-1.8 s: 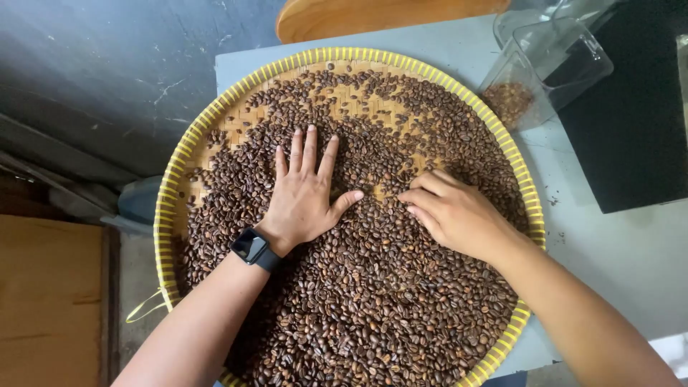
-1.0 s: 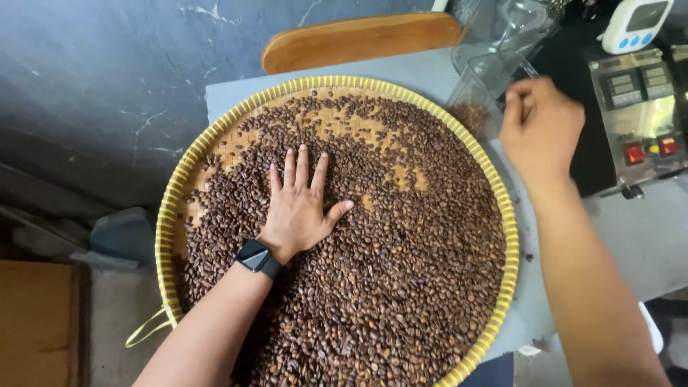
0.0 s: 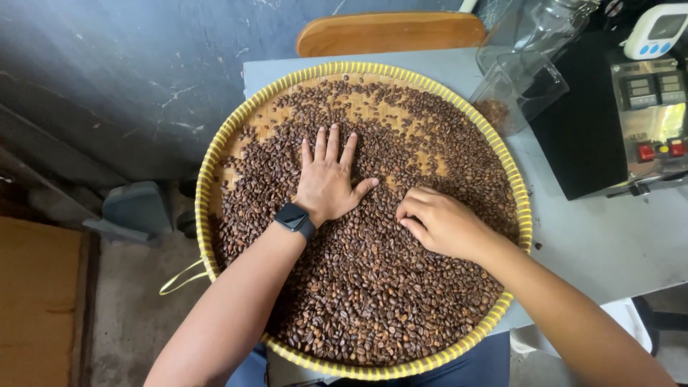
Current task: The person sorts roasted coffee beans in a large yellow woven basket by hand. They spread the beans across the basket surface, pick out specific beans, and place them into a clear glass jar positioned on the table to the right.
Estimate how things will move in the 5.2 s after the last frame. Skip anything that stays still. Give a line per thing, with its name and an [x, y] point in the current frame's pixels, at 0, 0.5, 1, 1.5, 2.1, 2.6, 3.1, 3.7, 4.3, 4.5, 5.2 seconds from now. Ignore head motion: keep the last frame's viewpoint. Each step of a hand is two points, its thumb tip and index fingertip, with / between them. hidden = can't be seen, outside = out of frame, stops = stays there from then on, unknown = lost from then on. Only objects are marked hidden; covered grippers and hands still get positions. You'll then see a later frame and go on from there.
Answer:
left hand: [380, 179]/[353, 135] [379, 177]/[355, 132] [380, 180]/[353, 134] [380, 181]/[353, 137] [380, 181]/[353, 137] [370, 166]/[353, 126] [364, 156]/[339, 118] [343, 144]/[314, 109] [333, 142]/[309, 113] [335, 145]/[309, 116] [316, 127]/[290, 98]
right hand: [403, 224]/[402, 219] [504, 122]/[500, 119] [495, 120]/[492, 116] [468, 181]/[459, 176] [439, 204]/[422, 184] [435, 145]/[436, 114] [390, 173]/[367, 158] [376, 132]/[367, 104] [372, 243]/[350, 208] [419, 262]/[402, 220] [300, 262]/[296, 214]

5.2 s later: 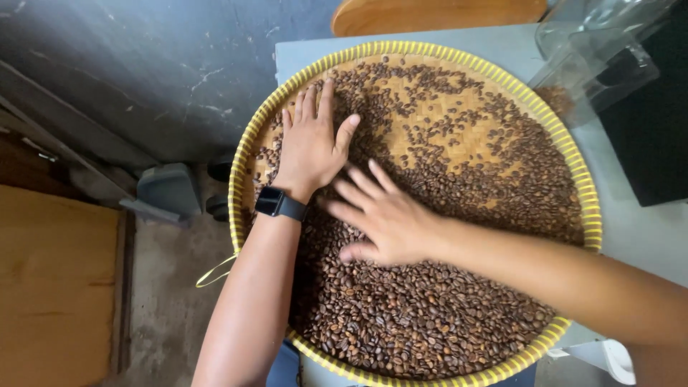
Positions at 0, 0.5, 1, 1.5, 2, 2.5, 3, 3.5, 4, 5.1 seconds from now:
pile of roasted coffee beans: [417, 228] [413, 228] [404, 235] [410, 236] [411, 233] [411, 232] [412, 231] [412, 231] [412, 231] [420, 234]
left hand: [357, 115]/[329, 81] [355, 119]/[329, 83] [369, 136]/[339, 103] [372, 136]/[341, 102] [344, 110]/[321, 83] [357, 127]/[333, 97] [360, 130]/[337, 102] [364, 127]/[341, 98] [365, 133]/[341, 99] [354, 119]/[329, 86]
right hand: [336, 261]/[331, 208] [402, 139]/[402, 97] [492, 178]/[502, 136] [399, 269]/[395, 204] [327, 184]/[331, 145] [439, 178]/[419, 163] [443, 241]/[432, 237] [476, 186]/[472, 187] [631, 60]/[629, 53] [378, 213]/[366, 160]

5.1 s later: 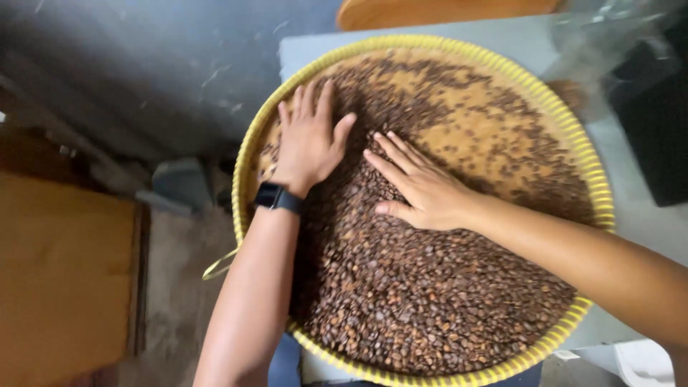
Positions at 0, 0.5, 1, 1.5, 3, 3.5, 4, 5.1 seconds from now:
left hand: [353, 116]/[329, 82] [341, 111]/[319, 78] [347, 116]/[327, 83] [348, 119]/[326, 86] [360, 130]/[341, 97] [372, 139]/[350, 104] [374, 140]/[350, 106] [371, 143]/[356, 104]
right hand: [377, 209]/[365, 157] [323, 324]/[314, 296] [442, 272]/[437, 263] [394, 276]/[385, 266] [545, 108]/[548, 107] [569, 127]/[566, 127] [557, 239]/[539, 232] [506, 175]/[497, 170]

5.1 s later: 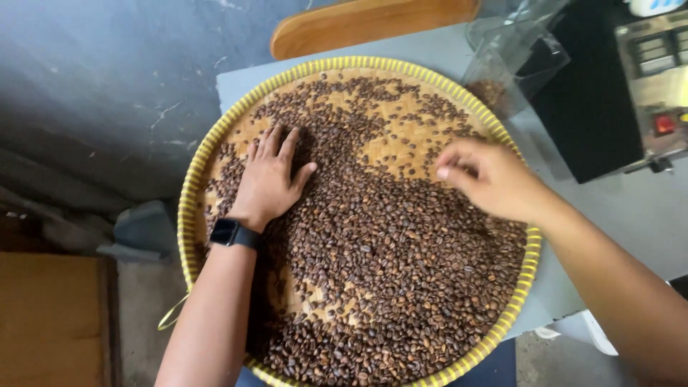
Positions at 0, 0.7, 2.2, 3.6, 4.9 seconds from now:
pile of roasted coffee beans: [368, 239] [368, 239] [363, 231] [378, 228] [371, 229]
left hand: [314, 163]/[296, 127] [318, 168]/[316, 155] [444, 319]/[466, 255] [306, 225]/[266, 170] [393, 296]/[390, 220]
right hand: [441, 176]/[434, 173] [502, 116]/[499, 120] [402, 159]/[395, 150] [427, 142]/[423, 132] [429, 137]/[426, 126]

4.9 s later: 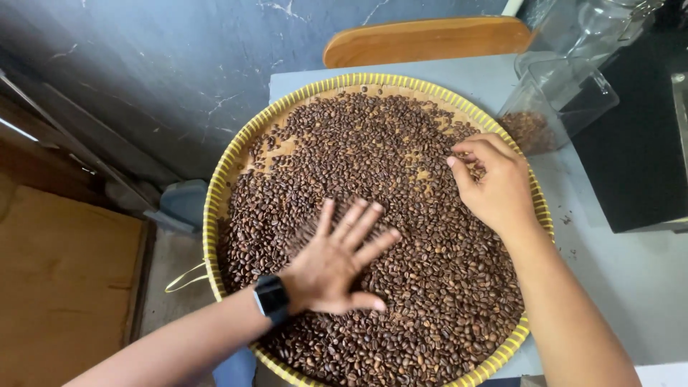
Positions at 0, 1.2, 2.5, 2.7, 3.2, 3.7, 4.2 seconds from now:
left hand: [391, 308]/[401, 233] [362, 160]/[359, 143] [360, 200]/[361, 202] [364, 204]/[364, 204] [414, 202]/[420, 199] [375, 192]/[379, 193] [364, 205]/[377, 207]
right hand: [453, 159]/[453, 149] [495, 141]/[491, 139] [435, 204]/[430, 193] [435, 201]/[432, 192] [420, 205]/[412, 196] [575, 106]/[578, 101] [525, 129]/[525, 129]

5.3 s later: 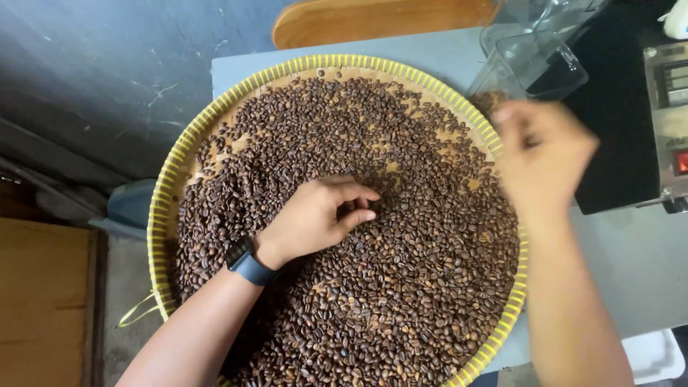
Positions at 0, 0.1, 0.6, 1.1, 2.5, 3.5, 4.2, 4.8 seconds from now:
left hand: [374, 218]/[380, 199] [371, 216]/[375, 201] [363, 219]/[366, 217] [366, 240]/[371, 244] [392, 226]/[401, 210] [281, 137]/[286, 129] [318, 141]/[321, 150] [401, 197]/[410, 195]
right hand: [507, 110]/[497, 113] [554, 97]/[547, 91] [531, 106]/[531, 90] [419, 196]/[408, 175] [469, 140]/[460, 146] [484, 136]/[482, 130] [419, 189]/[410, 174] [407, 200]/[398, 196]

